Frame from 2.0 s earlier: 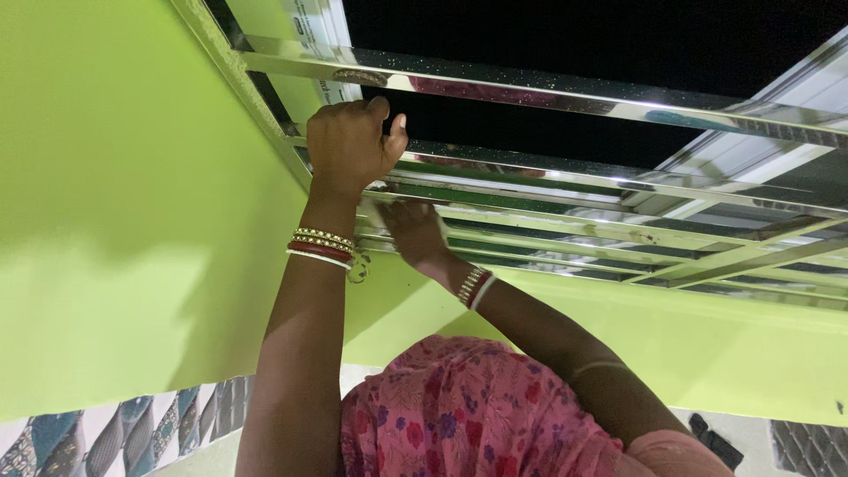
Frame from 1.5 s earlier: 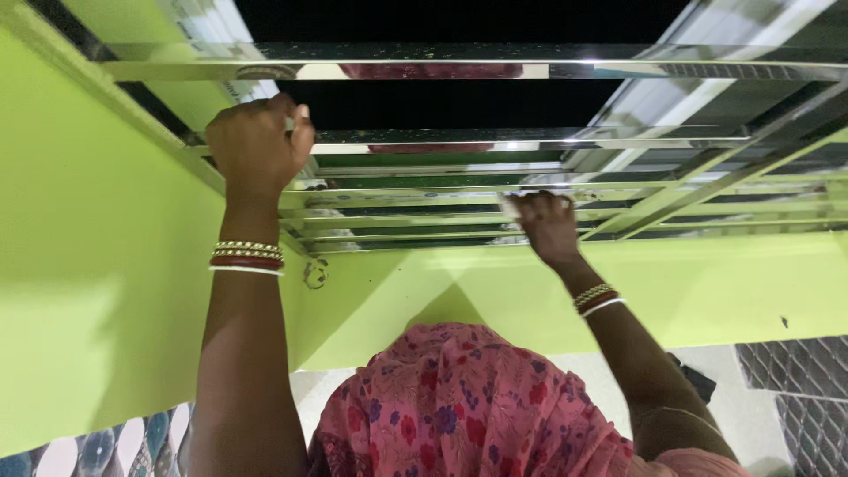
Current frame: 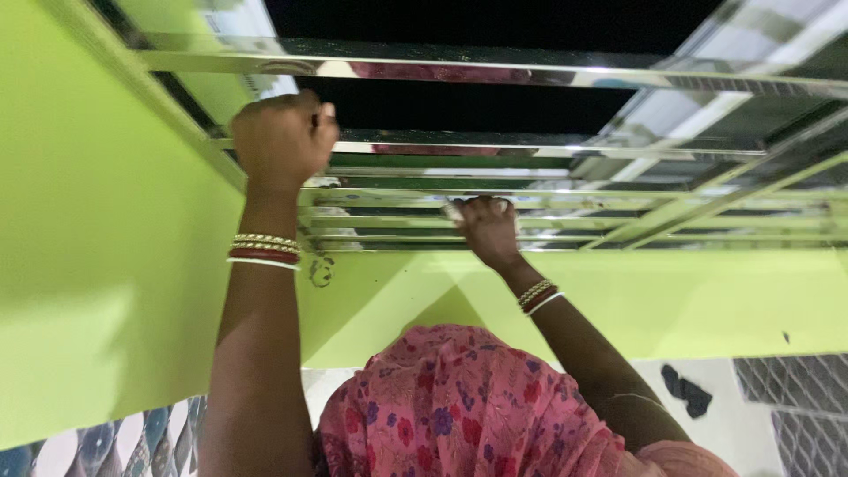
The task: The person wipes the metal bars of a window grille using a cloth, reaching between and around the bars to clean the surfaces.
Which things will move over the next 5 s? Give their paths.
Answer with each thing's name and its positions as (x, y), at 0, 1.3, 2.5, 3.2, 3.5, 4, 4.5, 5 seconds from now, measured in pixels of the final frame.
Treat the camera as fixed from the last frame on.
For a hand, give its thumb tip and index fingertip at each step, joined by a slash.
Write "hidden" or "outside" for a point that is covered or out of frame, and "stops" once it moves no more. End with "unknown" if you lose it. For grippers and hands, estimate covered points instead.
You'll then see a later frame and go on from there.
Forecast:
white cloth: (464, 211) (433, 211) (469, 213) (406, 218) (540, 216) (506, 216) (389, 228) (457, 215)
left hand: (329, 108)/(310, 120) (333, 112)/(316, 120) (322, 115)/(307, 123) (326, 119)/(305, 128) (316, 117)/(300, 128) stops
right hand: (460, 224)/(459, 198) (365, 213)/(373, 195) (448, 219)/(444, 204) (381, 232)/(367, 203) (540, 227)/(536, 199) (514, 227)/(504, 201) (338, 223)/(324, 202) (466, 224)/(457, 201)

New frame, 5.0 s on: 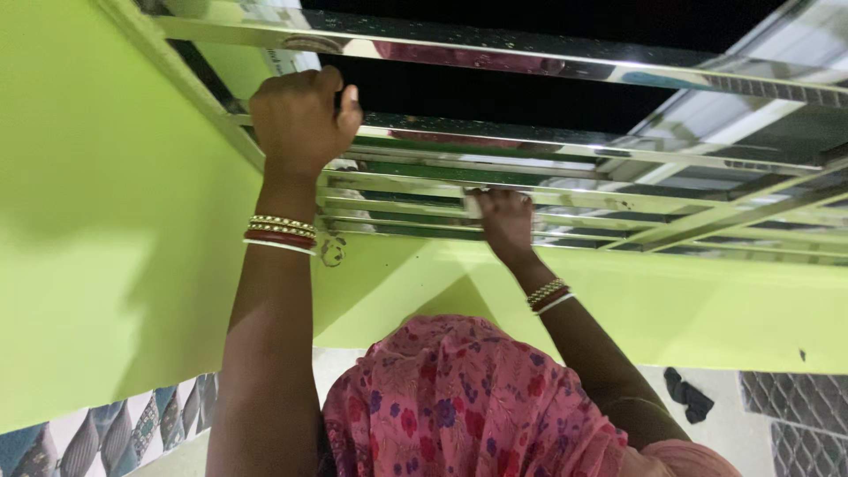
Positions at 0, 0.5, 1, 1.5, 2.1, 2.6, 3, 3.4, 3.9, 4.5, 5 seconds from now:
white cloth: (477, 204) (593, 213) (737, 137) (517, 56) (399, 42) (767, 104) (615, 69) (389, 56) (455, 53) (751, 84) (480, 69)
left hand: (352, 89)/(332, 93) (345, 90)/(330, 100) (343, 90)/(326, 108) (352, 87)/(333, 97) (354, 90)/(335, 99) (340, 89)/(325, 102) (338, 89)/(325, 101) (346, 86)/(324, 104) (341, 89)/(324, 96) (317, 83)/(307, 92) (293, 94)/(292, 95)
right hand: (485, 214)/(479, 190) (604, 224)/(602, 202) (812, 156)/(815, 128) (503, 77)/(521, 31) (404, 75)/(387, 6) (778, 91)/(790, 55) (607, 81)/(620, 37) (360, 70)/outside (455, 81)/(457, 18) (763, 65)/(788, 36) (447, 74)/(437, 16)

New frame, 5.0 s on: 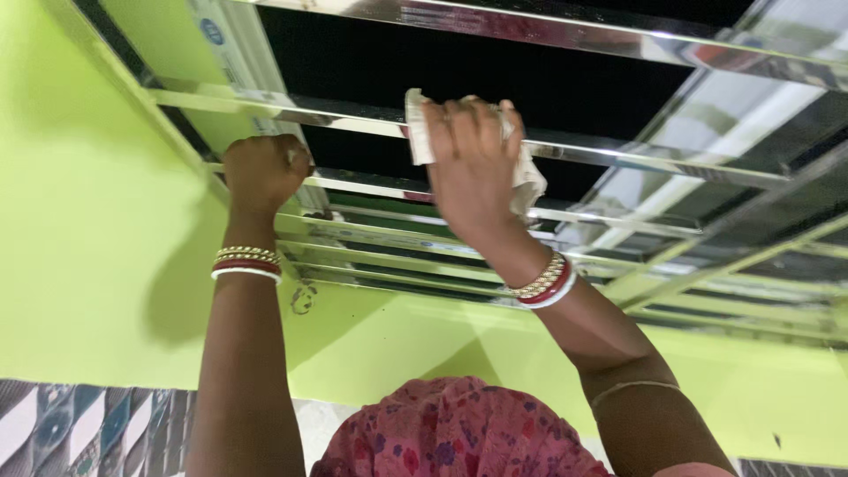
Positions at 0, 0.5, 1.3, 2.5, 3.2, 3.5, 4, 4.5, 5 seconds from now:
white cloth: (466, 146) (309, 147) (608, 180) (552, 156) (555, 161) (468, 153) (673, 187) (624, 163) (422, 147)
left hand: (302, 153)/(301, 154) (277, 157)/(264, 153) (306, 162)/(300, 168) (345, 157)/(338, 169) (356, 159)/(351, 174) (358, 157)/(353, 167) (357, 163)/(354, 167) (359, 160)/(356, 165) (362, 162)/(349, 177)
right hand: (437, 148)/(430, 103) (234, 137)/(202, 84) (614, 189)/(618, 160) (558, 167)/(564, 129) (553, 162)/(563, 130) (427, 159)/(429, 104) (702, 167)/(732, 146) (635, 156)/(647, 136) (388, 153)/(386, 96)

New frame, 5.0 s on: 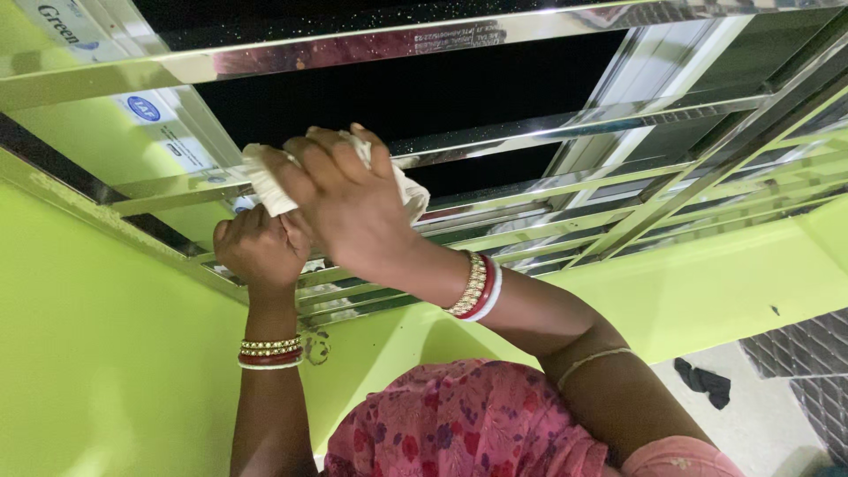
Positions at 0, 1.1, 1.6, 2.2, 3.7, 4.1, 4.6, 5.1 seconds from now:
white cloth: (325, 179) (449, 150) (384, 158) (622, 118) (411, 154) (510, 142) (649, 120) (467, 162)
left hand: (285, 206)/(279, 223) (278, 207)/(282, 209) (277, 202)/(280, 204) (275, 205)/(277, 209) (424, 165)/(399, 96) (503, 166)/(488, 105) (610, 128)/(630, 86) (451, 170)/(450, 128)
right hand: (294, 194)/(268, 143) (436, 154)/(439, 123) (387, 172)/(374, 128) (648, 94)/(651, 70) (423, 165)/(414, 129) (524, 151)/(518, 111) (664, 131)/(663, 90) (484, 157)/(472, 107)

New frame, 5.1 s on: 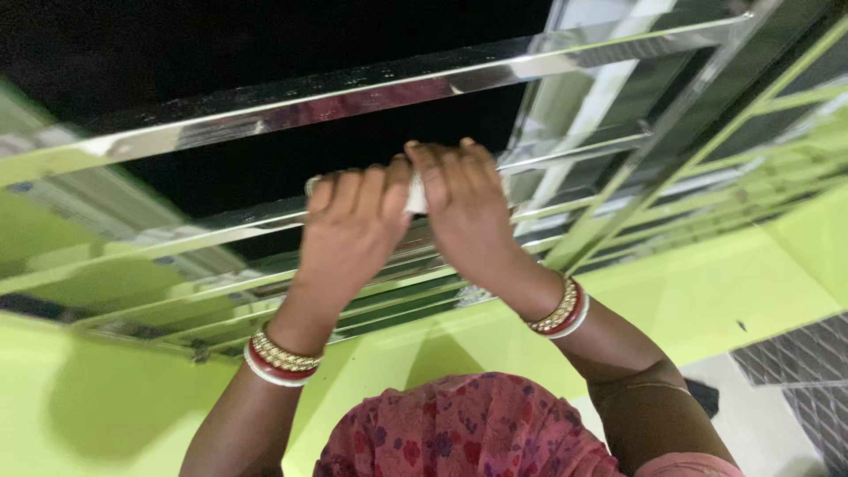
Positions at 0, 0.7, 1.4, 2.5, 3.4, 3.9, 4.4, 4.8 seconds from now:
white cloth: (415, 192) (200, 240) (539, 174) (310, 232) (367, 226) (609, 179) (529, 190) (311, 246)
left hand: (400, 200)/(396, 160) (222, 241)/(168, 203) (511, 183)/(507, 143) (308, 238)/(290, 197) (360, 232)/(347, 199) (574, 182)/(583, 149) (509, 202)/(514, 171) (306, 250)/(294, 217)
right hand: (432, 187)/(414, 140) (234, 231)/(196, 192) (549, 191)/(540, 152) (327, 219)/(299, 172) (385, 217)/(343, 171) (608, 179)/(596, 132) (530, 181)/(533, 143) (326, 231)/(299, 186)

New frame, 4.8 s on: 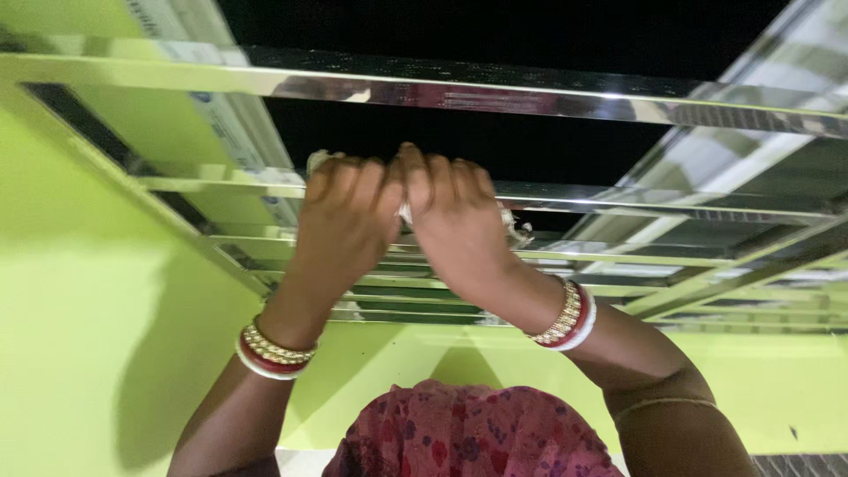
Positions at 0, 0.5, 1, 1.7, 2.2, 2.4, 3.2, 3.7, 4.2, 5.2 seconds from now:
white cloth: (404, 205) (292, 181) (519, 204) (670, 185) (611, 216) (615, 244) (638, 255) (676, 12) (569, 212) (617, 178)
left hand: (397, 208)/(398, 172) (298, 188)/(279, 138) (497, 204)/(504, 161) (667, 229)/(708, 197) (578, 259)/(607, 228) (593, 271)/(622, 224) (622, 261)/(643, 208) (613, 91)/(618, 16) (559, 53)/outside (535, 69)/(568, 17)
right hand: (421, 195)/(415, 143) (323, 175)/(299, 128) (536, 197)/(520, 158) (684, 212)/(741, 180) (587, 270)/(610, 219) (609, 278)/(639, 222) (586, 302)/(646, 262) (639, 39)/outside (555, 225)/(569, 189) (567, 187)/(638, 179)

